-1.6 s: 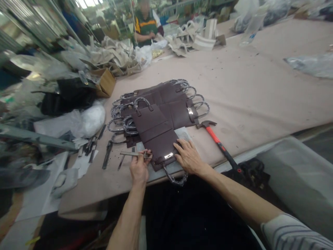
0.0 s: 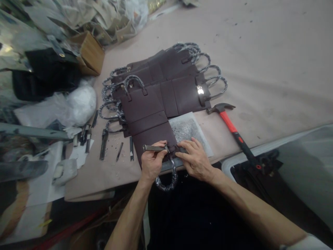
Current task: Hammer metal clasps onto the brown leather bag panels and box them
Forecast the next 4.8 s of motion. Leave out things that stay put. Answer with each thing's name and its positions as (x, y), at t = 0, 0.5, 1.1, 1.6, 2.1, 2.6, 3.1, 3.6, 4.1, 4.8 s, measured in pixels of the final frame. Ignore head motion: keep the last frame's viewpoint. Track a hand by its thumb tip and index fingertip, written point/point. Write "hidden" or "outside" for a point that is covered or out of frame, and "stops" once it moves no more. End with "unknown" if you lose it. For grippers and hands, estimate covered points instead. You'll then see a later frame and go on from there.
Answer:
two-pronged metal punch: (155, 148) (154, 148) (151, 146) (155, 147) (157, 147) (163, 151) (163, 152) (166, 149) (165, 157) (163, 156)
left hand: (166, 148)/(165, 146) (165, 148)/(164, 146) (163, 146)/(162, 145) (165, 148)/(165, 146) (167, 148)/(168, 146) (169, 149)/(170, 147) (170, 150)/(172, 149) (171, 149)/(173, 147) (170, 152)/(172, 151) (170, 152)/(171, 150)
right hand: (184, 157)/(175, 155) (183, 156)/(173, 154) (184, 156)/(172, 154) (184, 155)/(172, 153) (183, 156)/(172, 154) (183, 158)/(172, 155) (182, 158)/(172, 154) (182, 157)/(172, 154) (174, 142)/(176, 142) (171, 141)/(170, 136)

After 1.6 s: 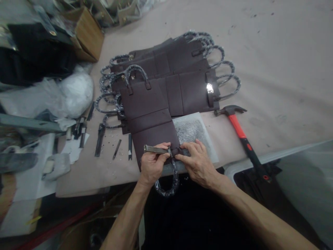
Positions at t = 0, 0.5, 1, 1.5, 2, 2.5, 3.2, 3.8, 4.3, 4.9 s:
red and black claw hammer: (243, 139) (243, 139) (243, 139) (243, 139) (243, 139) (243, 139) (243, 139) (243, 139) (248, 146) (262, 185)
two-pronged metal punch: (157, 149) (161, 149) (168, 155) (170, 157) (173, 155) (171, 164) (167, 163) (173, 156) stops
left hand: (168, 152)/(168, 149) (170, 152)/(171, 149) (171, 153)/(173, 151) (173, 154)/(175, 153) (174, 153)/(177, 151) (173, 157)/(176, 155) (173, 156)/(175, 155) (174, 153)/(176, 152) (175, 153)/(178, 151) (175, 152)/(179, 151)
right hand: (187, 160)/(174, 156) (186, 161)/(174, 157) (186, 163)/(174, 158) (185, 162)/(174, 158) (184, 162)/(174, 158) (177, 144)/(179, 144) (174, 143)/(173, 138) (191, 131)/(190, 130) (233, 136)/(236, 133) (239, 182)/(253, 184)

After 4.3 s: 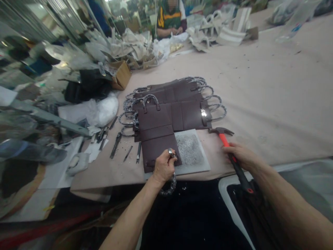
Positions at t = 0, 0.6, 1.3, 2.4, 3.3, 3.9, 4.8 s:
red and black claw hammer: (233, 158) (210, 156) (231, 151) (232, 156) stops
two-pronged metal punch: (171, 153) (174, 154) (173, 153) (132, 156) (131, 161) stops
left hand: (173, 157)/(175, 155) (174, 157)/(177, 156) (174, 157)/(176, 156) (131, 164)/(128, 167) (148, 168)/(154, 169) (149, 170)/(156, 166) (139, 155)/(139, 154)
right hand: (221, 149)/(223, 147) (200, 155)/(210, 161) (224, 146)/(228, 154) (175, 158)/(173, 158) (181, 161)/(177, 163) (169, 158)/(168, 159) (170, 156)/(169, 158)

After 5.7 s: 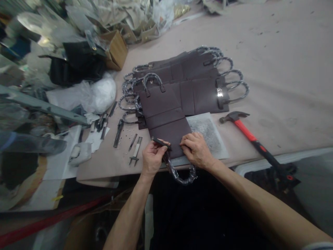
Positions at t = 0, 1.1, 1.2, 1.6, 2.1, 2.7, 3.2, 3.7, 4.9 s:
red and black claw hammer: (255, 142) (255, 142) (255, 142) (255, 142) (252, 140) (255, 152) (234, 141) (247, 139) (249, 142)
flat dark metal punch: (160, 143) (167, 147) (167, 147) (166, 146) (169, 148) (170, 149) (170, 149) (170, 151) (163, 147)
left hand: (168, 145)/(163, 141) (170, 149)/(171, 146) (171, 150)/(172, 147) (169, 149)/(169, 145) (171, 150)/(173, 147) (174, 151)/(175, 148) (174, 151)/(176, 147) (173, 151)/(175, 148) (169, 147)/(170, 145)
right hand: (183, 145)/(181, 147) (183, 145)/(181, 147) (183, 146)/(181, 147) (210, 143)/(207, 143) (243, 140)/(240, 137) (239, 138)/(246, 142) (213, 150)/(220, 156) (234, 133)/(241, 145) (185, 152)/(180, 152)

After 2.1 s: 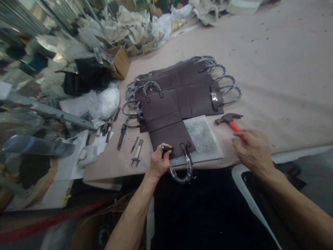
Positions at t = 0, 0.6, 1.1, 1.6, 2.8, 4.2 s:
red and black claw hammer: (245, 139) (246, 150) (213, 138) (237, 138) (242, 141) (242, 141)
right hand: (234, 139)/(232, 137) (230, 137)/(237, 140) (194, 144)/(202, 150) (224, 132)/(232, 143) (182, 152)/(177, 152) (183, 154)/(178, 153)

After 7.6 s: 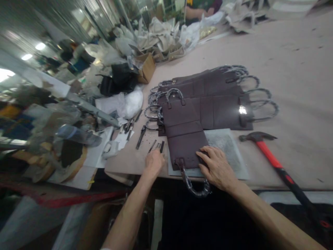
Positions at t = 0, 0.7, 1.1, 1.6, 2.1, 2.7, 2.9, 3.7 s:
red and black claw hammer: (277, 167) (277, 167) (277, 167) (277, 167) (277, 167) (277, 167) (275, 168) (232, 174)
thin metal hole punch: (152, 147) (152, 143) (152, 142) (178, 153) (181, 154) (187, 157) (188, 157) hidden
left hand: (161, 154)/(161, 155) (153, 147)/(149, 147) (154, 145)/(150, 146) (183, 150)/(181, 152) (184, 152)/(183, 152) (188, 155)/(190, 156) (189, 157)/(191, 157) (190, 157)/(193, 157)
right hand: (200, 163)/(196, 154) (199, 162)/(195, 152) (199, 162)/(195, 153) (199, 163)/(195, 153) (199, 164)/(195, 153) (208, 158)/(205, 150) (251, 154)/(252, 147) (216, 168)/(225, 174)

